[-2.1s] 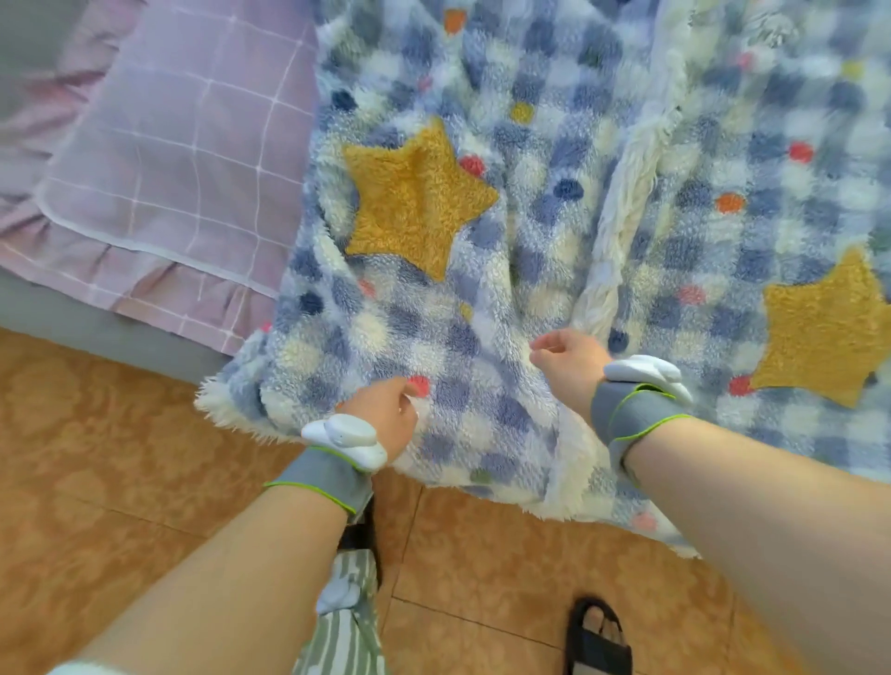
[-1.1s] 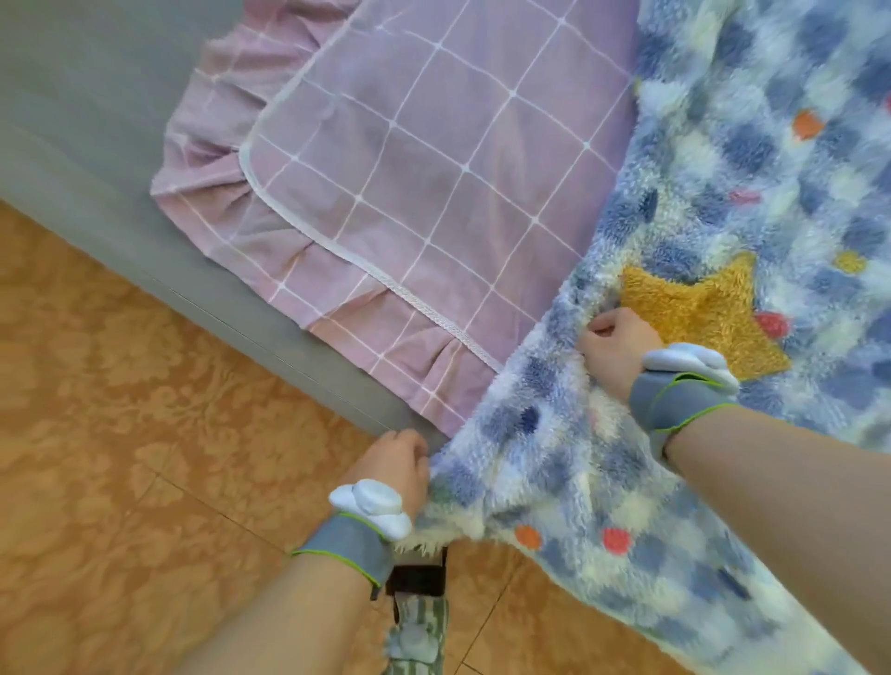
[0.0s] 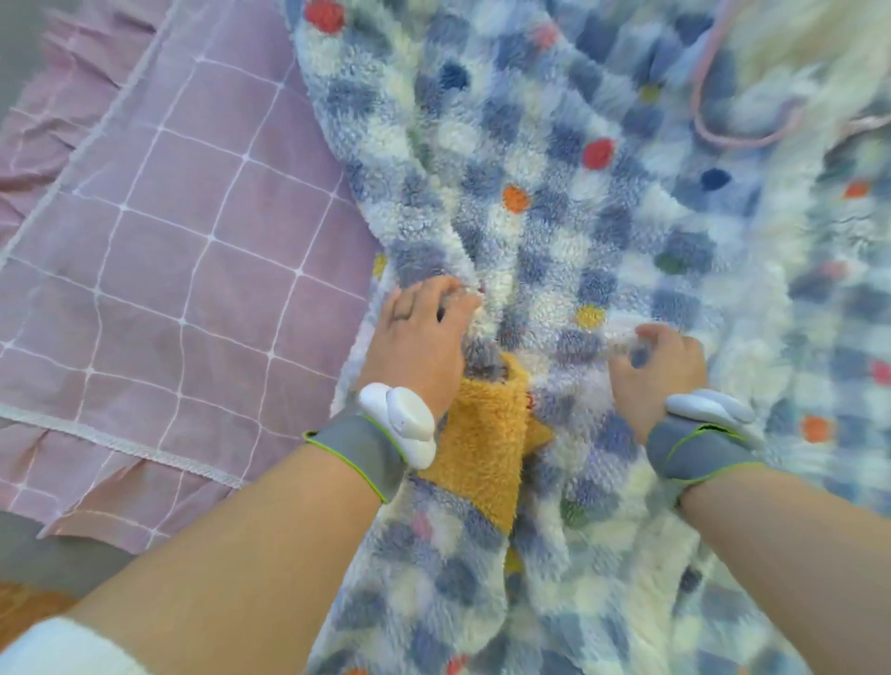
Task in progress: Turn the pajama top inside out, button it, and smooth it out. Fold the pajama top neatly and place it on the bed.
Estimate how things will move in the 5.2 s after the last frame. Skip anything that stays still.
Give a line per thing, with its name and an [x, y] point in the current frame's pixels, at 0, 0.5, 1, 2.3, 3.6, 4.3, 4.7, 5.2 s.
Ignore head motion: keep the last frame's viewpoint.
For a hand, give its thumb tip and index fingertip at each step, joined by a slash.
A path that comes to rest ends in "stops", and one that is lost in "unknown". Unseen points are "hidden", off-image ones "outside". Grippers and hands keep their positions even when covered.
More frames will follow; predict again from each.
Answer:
blue checked fleece pajama top: [640, 299] [685, 318] [688, 329] [667, 464] [539, 250] [526, 147] [502, 117] [631, 73]
left hand: [448, 346]/[472, 304] [553, 355]/[561, 304] [539, 332]/[526, 273] [394, 579]/[413, 506] [295, 320]/[297, 312] [260, 40]/[271, 74] outside outside
right hand: [625, 352]/[643, 327] [681, 347]/[740, 361] [713, 334]/[748, 322] [658, 646]/[693, 641] [366, 222]/[379, 196] [345, 135]/[365, 75] [349, 46]/[359, 55] [458, 56]/[454, 45]

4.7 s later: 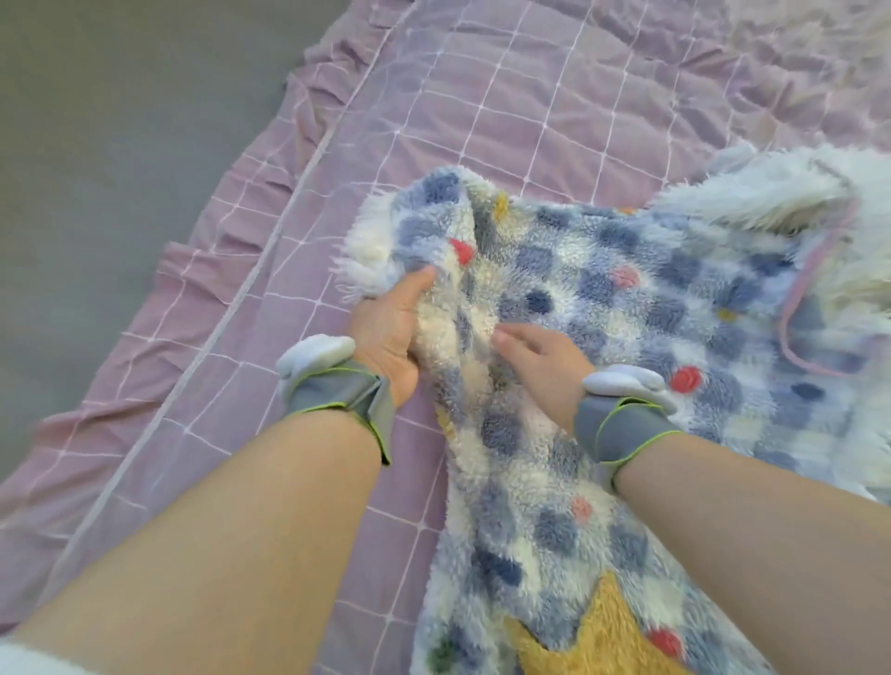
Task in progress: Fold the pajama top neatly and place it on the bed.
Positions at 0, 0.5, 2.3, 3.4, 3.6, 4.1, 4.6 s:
blue checked fleece pajama top: [654, 418] [806, 423] [654, 364] [753, 456] [745, 467] [709, 554] outside
left hand: [447, 265]/[436, 274] [592, 278]/[612, 262] [463, 336]/[473, 306] [550, 462]/[547, 381] [462, 441]/[471, 385] [479, 654]/[456, 622] outside
right hand: [490, 329]/[487, 319] [606, 359]/[599, 344] [523, 216]/[535, 183] [632, 369]/[628, 358] [626, 384]/[615, 390] [524, 556]/[510, 510] outside/[460, 629]

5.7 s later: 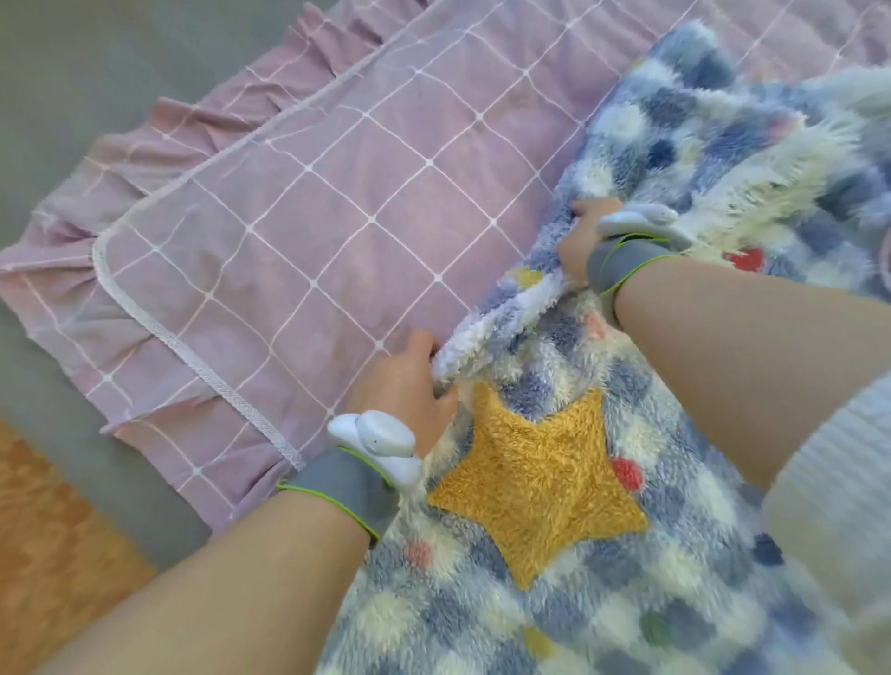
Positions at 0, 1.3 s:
blue checked fleece pajama top: [654, 404] outside
left hand: [454, 369]/[435, 345] [863, 357]/outside
right hand: [563, 240]/[568, 215] outside

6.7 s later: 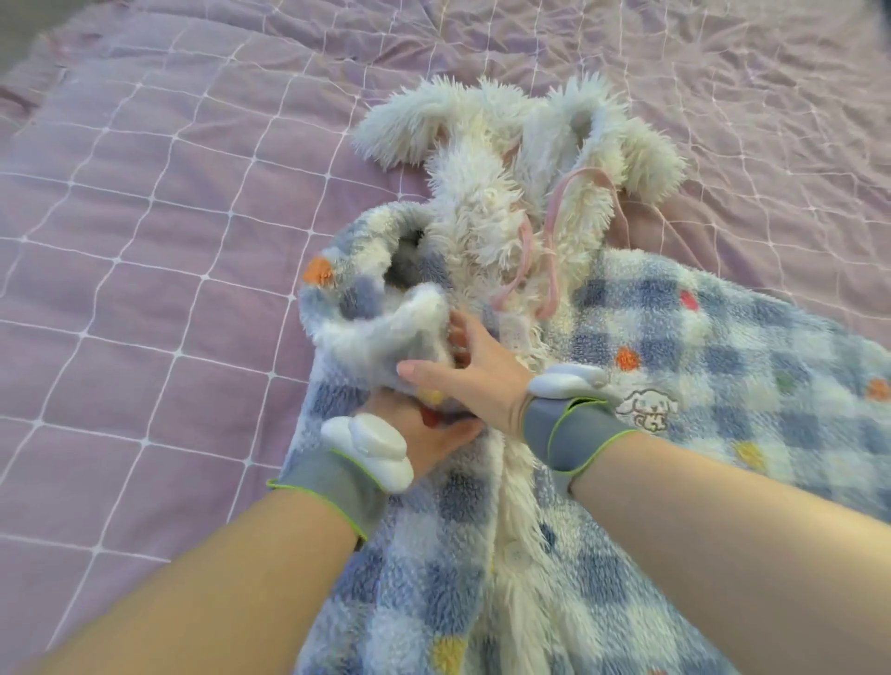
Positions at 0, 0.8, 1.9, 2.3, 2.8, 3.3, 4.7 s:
blue checked fleece pajama top: [557, 459] [519, 438] outside outside outside outside outside
left hand: [444, 416]/[422, 386] [442, 396]/[429, 337] outside outside outside outside outside
right hand: [393, 365]/[430, 309] [486, 287]/[522, 245] outside outside outside outside outside

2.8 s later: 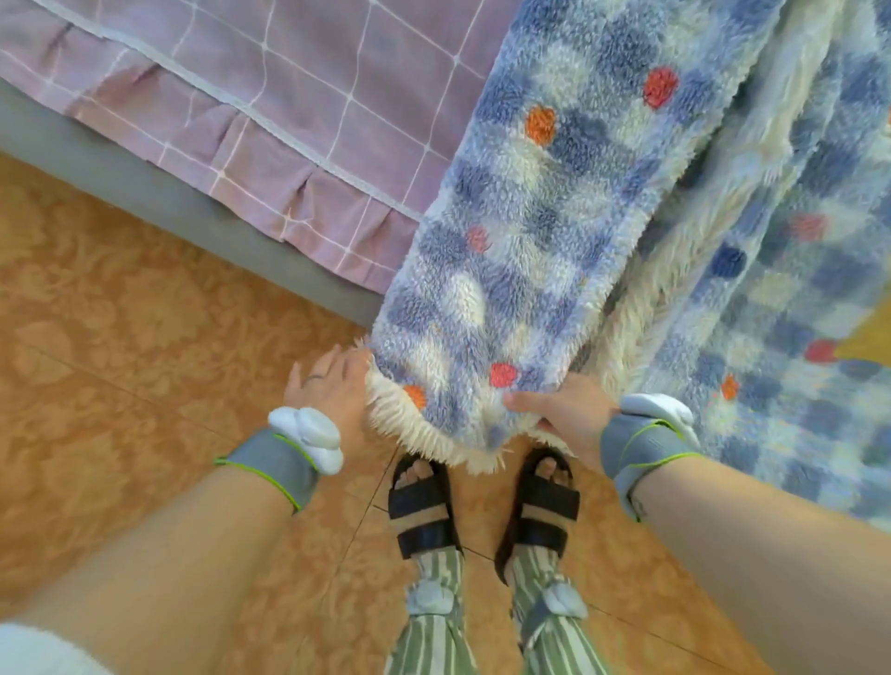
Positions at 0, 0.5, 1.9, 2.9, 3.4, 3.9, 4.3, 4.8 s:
blue checked fleece pajama top: [668, 195] [648, 241] outside outside outside outside outside outside
left hand: [360, 415]/[362, 346] [333, 452]/[334, 435] outside outside outside outside outside outside
right hand: [493, 396]/[525, 400] [518, 404]/[522, 411] outside outside outside outside outside outside

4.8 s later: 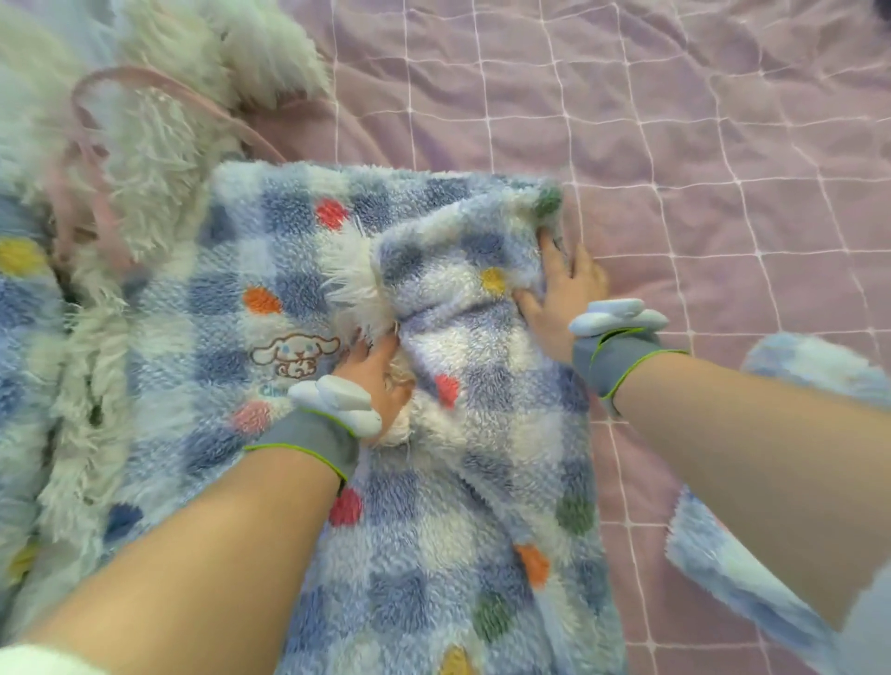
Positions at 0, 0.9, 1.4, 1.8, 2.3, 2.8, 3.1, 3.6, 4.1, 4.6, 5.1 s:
blue checked fleece pajama top: [278, 390] [214, 412] [54, 420] [27, 443] [38, 478] outside outside outside outside outside outside
left hand: [405, 376]/[393, 323] [570, 401]/[476, 318] [190, 374]/[197, 381] [75, 392]/[26, 302] [50, 386]/[53, 287] outside/[59, 634] outside outside outside outside outside
right hand: [517, 286]/[544, 223] [486, 508]/[512, 429] [152, 518]/[240, 380] [52, 553]/[130, 419] [46, 635]/[127, 524] outside outside outside outside outside outside

